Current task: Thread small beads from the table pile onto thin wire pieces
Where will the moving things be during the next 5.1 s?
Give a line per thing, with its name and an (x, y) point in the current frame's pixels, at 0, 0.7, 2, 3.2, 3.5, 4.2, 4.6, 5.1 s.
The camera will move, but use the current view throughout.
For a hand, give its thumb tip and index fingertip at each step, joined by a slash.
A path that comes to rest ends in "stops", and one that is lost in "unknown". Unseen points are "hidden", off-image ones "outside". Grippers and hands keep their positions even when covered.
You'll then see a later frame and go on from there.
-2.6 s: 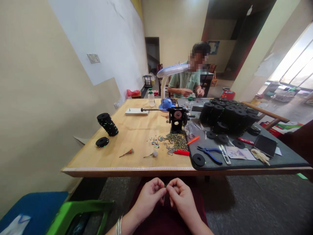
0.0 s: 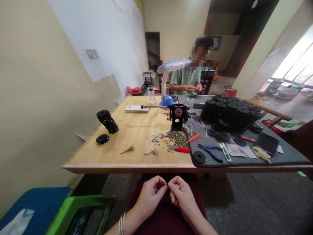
left hand: (167, 185)/(166, 188) (165, 190)/(166, 192) (164, 180)/(164, 182) (165, 179)/(164, 184) (167, 180)/(166, 186) (167, 184)/(163, 181) (169, 185)/(164, 185) (169, 184)/(165, 187)
right hand: (168, 180)/(171, 187) (169, 181)/(173, 188) (165, 187)/(164, 191) (169, 183)/(168, 188) (167, 181)/(165, 181) (171, 177)/(174, 183) (170, 177)/(172, 183) (168, 181)/(170, 186)

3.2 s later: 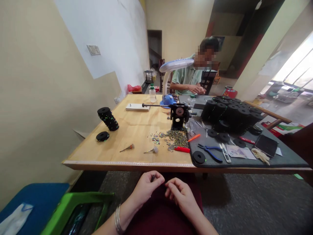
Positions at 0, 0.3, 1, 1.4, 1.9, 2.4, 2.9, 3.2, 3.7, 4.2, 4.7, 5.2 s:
thin silver wire piece with a small tuft: hidden hidden (163, 190) (163, 192) (162, 194) (161, 194) (165, 196) (167, 194) (166, 195) (163, 192) (162, 191) hidden
left hand: (165, 178)/(163, 183) (166, 179)/(165, 185) (166, 182)/(162, 179) (168, 184)/(163, 184) (169, 183)/(164, 186) (169, 182)/(164, 186) (172, 188)/(165, 186) (170, 180)/(165, 183) (170, 180)/(167, 184) (167, 177)/(164, 181) stops
right hand: (168, 182)/(167, 187) (167, 180)/(165, 179) (171, 176)/(173, 182) (170, 176)/(171, 182) (168, 180)/(169, 184) (167, 180)/(169, 184) (168, 179)/(170, 185) (169, 178)/(169, 184) (169, 177)/(170, 183) (168, 182)/(170, 190) stops

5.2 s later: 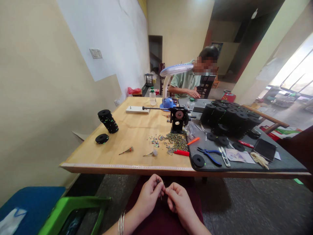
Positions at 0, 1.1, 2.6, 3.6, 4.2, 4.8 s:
thin silver wire piece with a small tuft: hidden (162, 198) hidden hidden (155, 210) (153, 203)
left hand: (164, 182)/(162, 186) (169, 192)/(165, 187) (169, 187)/(169, 186) (155, 173)/(157, 175) (168, 199)/(167, 197) (167, 188)/(165, 193)
right hand: (165, 185)/(168, 194) (170, 180)/(172, 188) (168, 187)/(171, 191) (175, 195)/(177, 196) (174, 199)/(178, 206) (175, 191)/(170, 197)

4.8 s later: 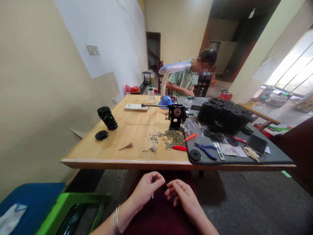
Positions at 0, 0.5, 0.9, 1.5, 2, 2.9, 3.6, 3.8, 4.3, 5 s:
thin silver wire piece with a small tuft: (153, 193) (156, 185) (163, 196) (161, 196) (152, 175) (139, 145) stops
left hand: (166, 180)/(164, 184) (166, 172)/(165, 174) (175, 185)/(171, 182) (170, 185)/(168, 184) (140, 143)/(143, 139) (174, 140)/(172, 135) (172, 137)/(171, 133) (171, 137)/(170, 135) unknown
right hand: (173, 182)/(168, 188) (170, 173)/(171, 178) (174, 170)/(174, 173) (177, 168)/(178, 173) (174, 175)/(176, 181) (178, 176)/(179, 183) (178, 176)/(178, 183) (178, 177)/(178, 183) (178, 176)/(179, 183) (169, 181)/(172, 188)

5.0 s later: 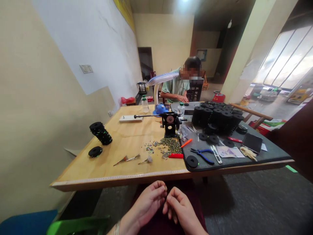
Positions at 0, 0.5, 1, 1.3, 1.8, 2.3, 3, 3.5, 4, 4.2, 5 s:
right hand: (167, 194)/(170, 202) (165, 198)/(168, 202) (164, 197)/(166, 202) (164, 199)/(165, 203) stops

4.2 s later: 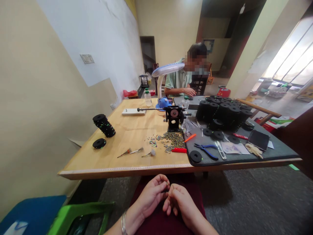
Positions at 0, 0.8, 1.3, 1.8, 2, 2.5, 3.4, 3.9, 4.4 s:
left hand: (167, 184)/(166, 182) (168, 183)/(166, 181) (168, 183)/(166, 182) (168, 183)/(166, 182) (168, 183)/(166, 182) (167, 184)/(166, 181) (170, 185)/(169, 183) (166, 179)/(162, 185) (157, 178)/(151, 179)
right hand: (169, 191)/(169, 195) (168, 192)/(169, 196) (169, 192)/(168, 196) (168, 192)/(168, 196) (168, 192)/(169, 196) (167, 188)/(169, 194) (169, 183)/(170, 191) (166, 188)/(167, 195) (173, 183)/(171, 189)

